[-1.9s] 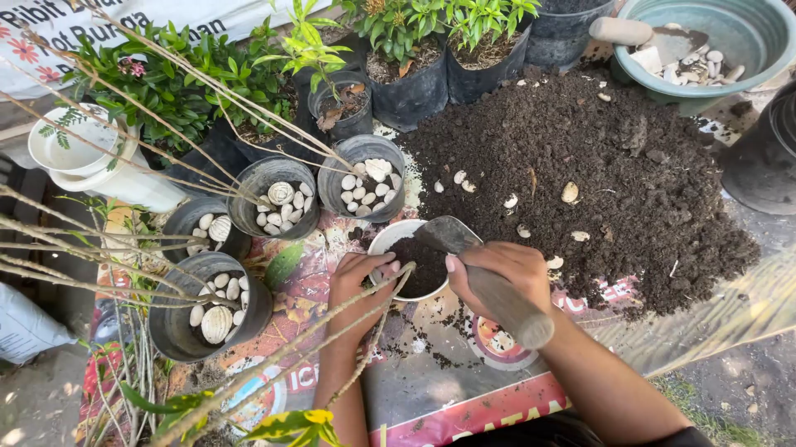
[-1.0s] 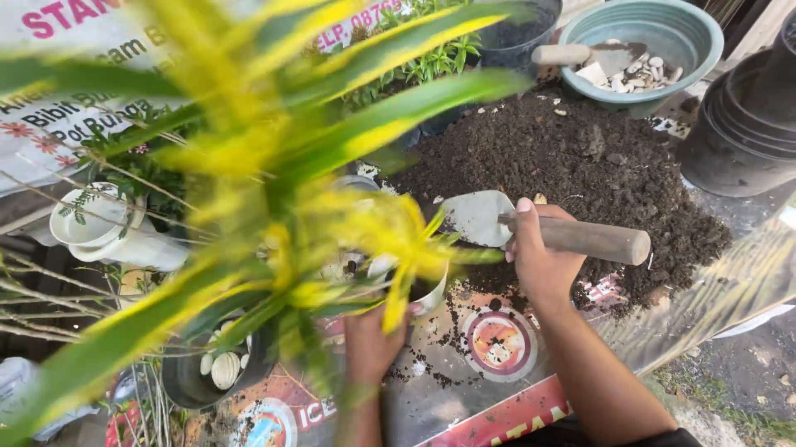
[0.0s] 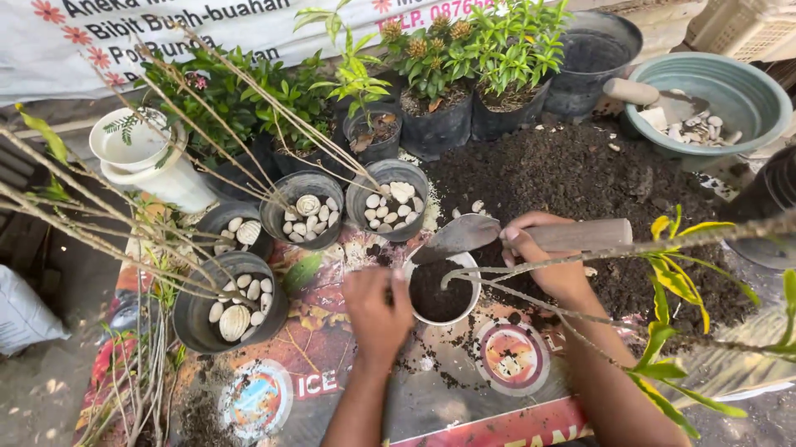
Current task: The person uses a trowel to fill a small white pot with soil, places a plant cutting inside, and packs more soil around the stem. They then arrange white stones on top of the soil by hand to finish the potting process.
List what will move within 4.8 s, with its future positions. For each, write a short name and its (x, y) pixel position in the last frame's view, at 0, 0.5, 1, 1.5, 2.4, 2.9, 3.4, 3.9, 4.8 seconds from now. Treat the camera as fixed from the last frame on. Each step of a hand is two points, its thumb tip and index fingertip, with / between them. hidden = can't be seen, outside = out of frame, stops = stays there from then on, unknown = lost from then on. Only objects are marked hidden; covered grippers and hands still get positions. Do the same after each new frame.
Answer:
metal trowel with wooden handle: (512, 235) (492, 249) (486, 236) (483, 234) (471, 233) (486, 237) (563, 253) (570, 287) (494, 318)
small white pot with soil: (442, 288) (438, 286) (428, 288) (429, 288) (429, 286) (425, 286) (423, 281) (424, 287) (427, 288)
branched cutting with yellow-green leaves: (609, 263) (596, 281) (589, 310) (575, 338) (576, 309) (576, 284) (560, 230) (493, 155) (495, 161)
left hand: (409, 280)/(406, 289) (398, 276)/(396, 278) (391, 264)/(386, 268) (394, 260)/(390, 267) (394, 258)/(392, 269) (386, 266)/(383, 282) (398, 262)/(390, 260) (395, 294)/(386, 303) (423, 269)/(424, 256)
right hand: (513, 231)/(508, 236) (488, 256)/(482, 253) (474, 245)/(470, 243) (475, 237)/(471, 241) (469, 238)/(466, 240) (478, 243)/(475, 242) (587, 232)/(580, 244) (572, 273)/(567, 279) (467, 317)/(475, 321)

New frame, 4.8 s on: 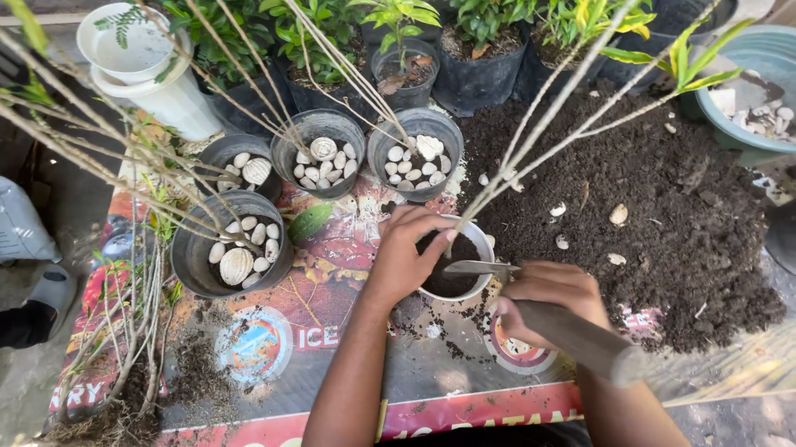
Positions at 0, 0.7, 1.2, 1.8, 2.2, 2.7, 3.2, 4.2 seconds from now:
metal trowel with wooden handle: (529, 304) (522, 299) (551, 290) (534, 295) (517, 310) (726, 302) (739, 314) (721, 274)
branched cutting with yellow-green leaves: (560, 130) (545, 134) (550, 130) (549, 129) (545, 131) (548, 132) (540, 128) (536, 128)
right hand: (499, 299)/(506, 304) (498, 290)/(506, 299) (515, 292)/(527, 300) (499, 290)/(509, 300) (497, 295)/(503, 301) outside/(793, 314) (789, 294)/(770, 302) (757, 246)/(757, 258)

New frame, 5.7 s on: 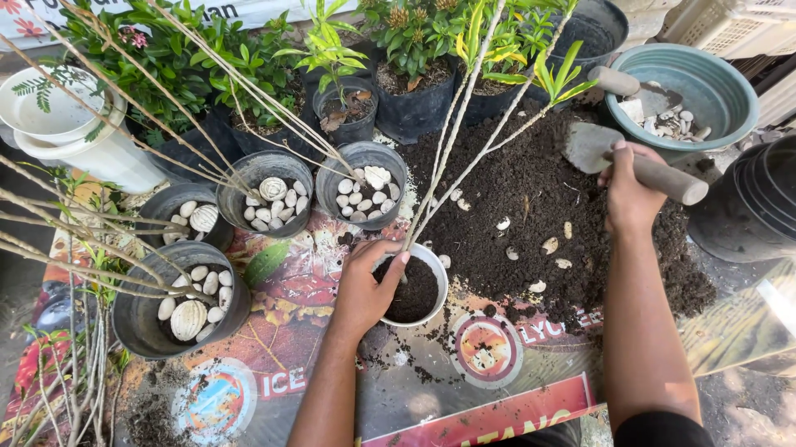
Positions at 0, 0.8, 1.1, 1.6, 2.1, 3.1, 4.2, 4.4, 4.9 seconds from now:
metal trowel with wooden handle: (626, 161) (612, 183) (622, 188) (644, 205) (572, 245) (478, 299) (471, 288) (485, 276) (470, 310)
right hand: (618, 147)/(617, 149) (607, 164)/(603, 170) (620, 166)/(616, 172) (662, 179)/(646, 187) (591, 219)/(585, 234) (453, 289)/(459, 304) (444, 279)/(454, 296) (462, 264)/(462, 276) (438, 298)/(444, 302)

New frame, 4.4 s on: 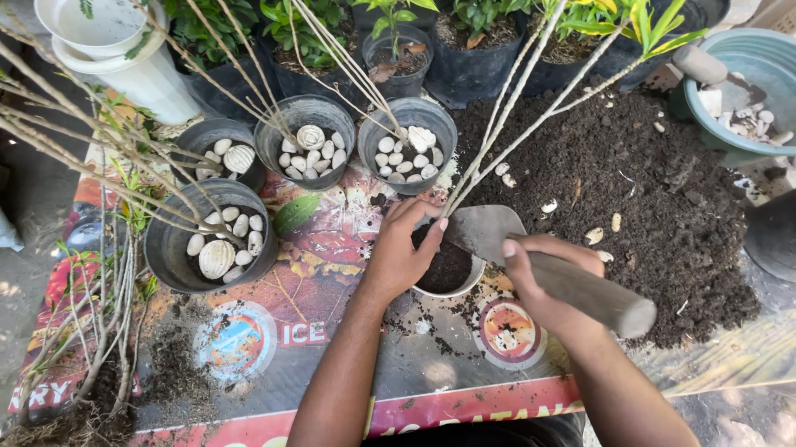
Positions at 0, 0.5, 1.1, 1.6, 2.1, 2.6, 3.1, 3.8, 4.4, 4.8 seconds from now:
metal trowel with wooden handle: (532, 263) (509, 295) (512, 293) (530, 243) (535, 245) (528, 270) (579, 274) (557, 259) (533, 250) (545, 253)
right hand: (510, 246)/(505, 259) (477, 279)/(482, 283) (481, 271)/(485, 278) (512, 253)/(504, 241) (509, 253)/(502, 237) (493, 275)/(492, 267) (564, 278)/(558, 277) (533, 257)/(531, 258) (510, 258)/(511, 261) (524, 259)/(527, 264)

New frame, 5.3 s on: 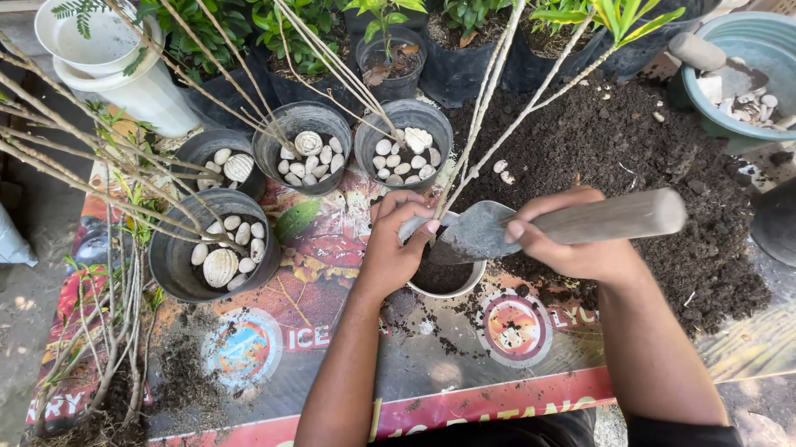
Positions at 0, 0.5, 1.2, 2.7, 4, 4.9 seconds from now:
metal trowel with wooden handle: (541, 227) (534, 275) (560, 284) (560, 279) (540, 278) (548, 287)
right hand: (518, 229)/(514, 234) (498, 276)/(504, 280) (533, 300)/(530, 289) (547, 322)/(517, 294) (510, 305)/(503, 290) (528, 324)/(507, 303)

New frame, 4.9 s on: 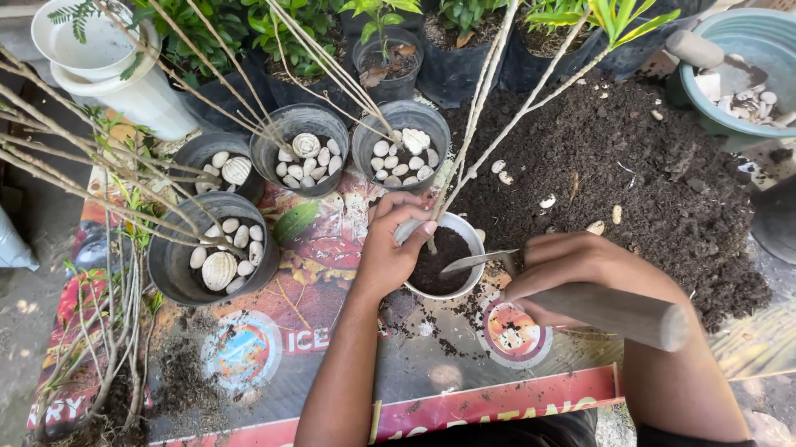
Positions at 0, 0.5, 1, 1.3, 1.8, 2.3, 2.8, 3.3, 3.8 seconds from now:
metal trowel with wooden handle: (547, 286) (544, 278) (549, 274) (551, 274) (538, 271) (531, 285) (486, 317) (491, 318) (493, 329)
right hand: (527, 323)/(506, 302) (521, 315)/(505, 298) (538, 311)/(509, 297) (545, 312)/(502, 294) (532, 318)/(495, 297) (500, 306)/(493, 300) (459, 311)/(458, 312) (466, 304)/(469, 304) (467, 326)/(466, 323)

